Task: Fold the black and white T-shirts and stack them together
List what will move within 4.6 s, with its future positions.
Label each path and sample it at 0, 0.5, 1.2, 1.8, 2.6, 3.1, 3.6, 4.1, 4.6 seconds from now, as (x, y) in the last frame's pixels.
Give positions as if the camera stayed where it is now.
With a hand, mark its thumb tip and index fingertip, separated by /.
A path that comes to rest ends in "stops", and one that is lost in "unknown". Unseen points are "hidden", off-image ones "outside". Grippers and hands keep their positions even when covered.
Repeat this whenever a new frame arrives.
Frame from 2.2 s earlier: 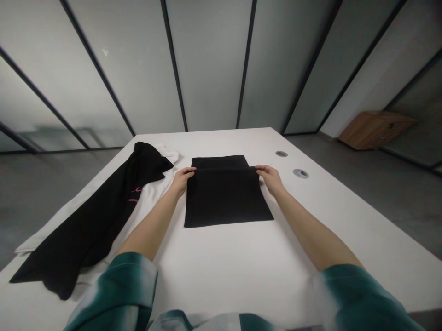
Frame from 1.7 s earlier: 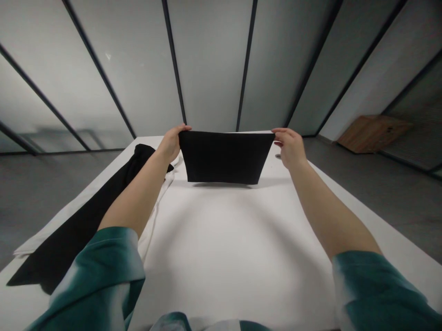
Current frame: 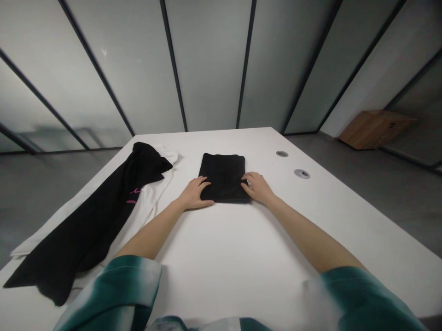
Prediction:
plain black T-shirt: (224, 177) (222, 175) (223, 170) (224, 187) (226, 180) (226, 181) (221, 171) (224, 180) (224, 179)
left hand: (213, 203)/(211, 184) (211, 194)/(210, 188) (204, 184)/(208, 181) (202, 175)/(199, 168) (207, 183)/(207, 171) (206, 181)/(203, 166) (205, 168)/(193, 158) (210, 190)/(208, 189) (206, 183)/(207, 183)
right hand: (242, 184)/(239, 181) (236, 199)/(235, 188) (246, 187)/(239, 181) (243, 177)/(246, 165) (245, 175)/(247, 163) (249, 176)/(245, 170) (236, 162)/(237, 156) (238, 186)/(241, 185) (241, 179)/(244, 181)

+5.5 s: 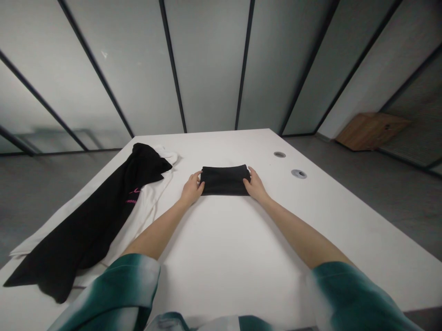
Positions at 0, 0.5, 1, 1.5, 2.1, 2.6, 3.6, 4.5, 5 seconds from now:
plain black T-shirt: (225, 180) (224, 180) (227, 184) (251, 168) (291, 163) (297, 164) stops
left hand: (202, 183)/(202, 172) (209, 188)/(212, 184) (202, 182)/(199, 173) (197, 181)/(197, 176) (197, 181)/(199, 179) (197, 182)/(199, 180) (203, 188)/(201, 181) (203, 188)/(201, 180) (164, 170)/(156, 157)
right hand: (244, 179)/(245, 167) (236, 184)/(234, 177) (236, 184)/(236, 184) (245, 180)/(246, 174) (285, 175)/(287, 171) (291, 177)/(291, 173) (253, 181)/(253, 175) (252, 181)/(250, 176) (250, 182)/(248, 180)

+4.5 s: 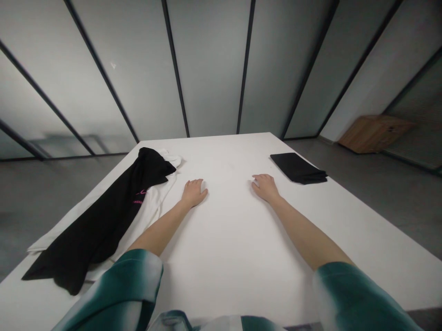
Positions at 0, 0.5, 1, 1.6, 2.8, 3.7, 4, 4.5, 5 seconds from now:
black T-shirt with pink lettering: (110, 214) (103, 212) (103, 208) (166, 197) (179, 202) (219, 194) (222, 201) (240, 203) (226, 204)
left hand: (206, 190)/(204, 183) (169, 172)/(161, 160) (159, 144)/(165, 144) (184, 155)/(177, 147) (198, 175)/(197, 175) (195, 160)/(194, 157) (203, 193)/(200, 184) (228, 202)/(234, 194) (199, 176)/(197, 176)
right hand: (254, 183)/(251, 178) (252, 184)/(250, 182) (251, 184)/(249, 180) (240, 191)/(244, 172) (205, 195)/(202, 170) (289, 163)/(282, 159) (274, 185)/(267, 177) (277, 179)/(272, 180) unknown

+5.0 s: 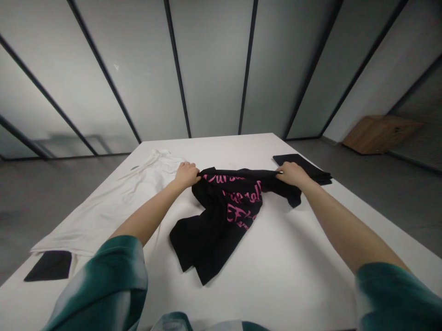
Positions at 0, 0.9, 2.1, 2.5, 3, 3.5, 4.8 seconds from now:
black T-shirt with pink lettering: (228, 207) (222, 196) (222, 193) (226, 193) (226, 191) (228, 181) (225, 179)
left hand: (201, 178)/(199, 178) (203, 185)/(199, 182) (207, 188)/(208, 179) (203, 187)/(203, 180) (219, 198)/(211, 198) (212, 193)/(217, 182) (203, 188)/(204, 188)

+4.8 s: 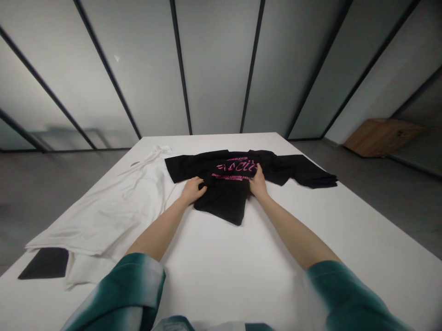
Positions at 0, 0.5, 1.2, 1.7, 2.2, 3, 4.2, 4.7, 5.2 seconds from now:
black T-shirt with pink lettering: (228, 178) (228, 182) (230, 180) (241, 198) (237, 206) (230, 208) stops
left hand: (205, 187)/(205, 186) (209, 192)/(209, 192) (190, 176)/(187, 179) (173, 175)/(175, 178) (215, 187)/(212, 177) (191, 192)/(186, 195) (210, 186)/(207, 183) (210, 186)/(207, 183) (218, 192)/(219, 184)
right hand: (246, 174)/(249, 166) (232, 191)/(227, 185) (261, 166)/(261, 167) (324, 167)/(319, 162) (254, 189)/(257, 178) (245, 196)/(247, 197) (292, 170)/(300, 178) (281, 171)/(284, 169) (295, 171)/(296, 168)

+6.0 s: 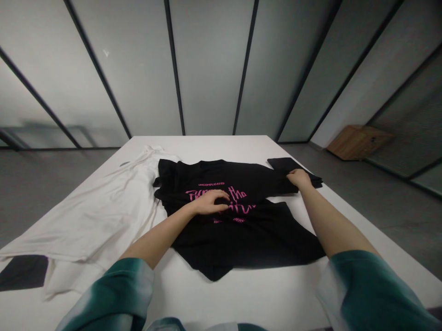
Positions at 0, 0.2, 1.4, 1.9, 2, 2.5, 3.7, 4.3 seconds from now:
black T-shirt with pink lettering: (227, 212) (228, 215) (225, 212) (225, 211) (225, 211) (223, 213) (227, 202) (227, 202)
left hand: (227, 207)/(231, 203) (230, 212)/(232, 204) (215, 190)/(213, 192) (216, 195)/(216, 194) (217, 195)/(216, 194) (184, 168)/(183, 165) (206, 190)/(199, 179) (183, 172)/(182, 170)
right hand: (288, 178)/(287, 176) (285, 170)/(286, 165) (264, 186)/(260, 181) (262, 184)/(267, 192) (266, 180)/(269, 188) (254, 171)/(253, 174) (246, 188)/(249, 179) (246, 188)/(249, 180)

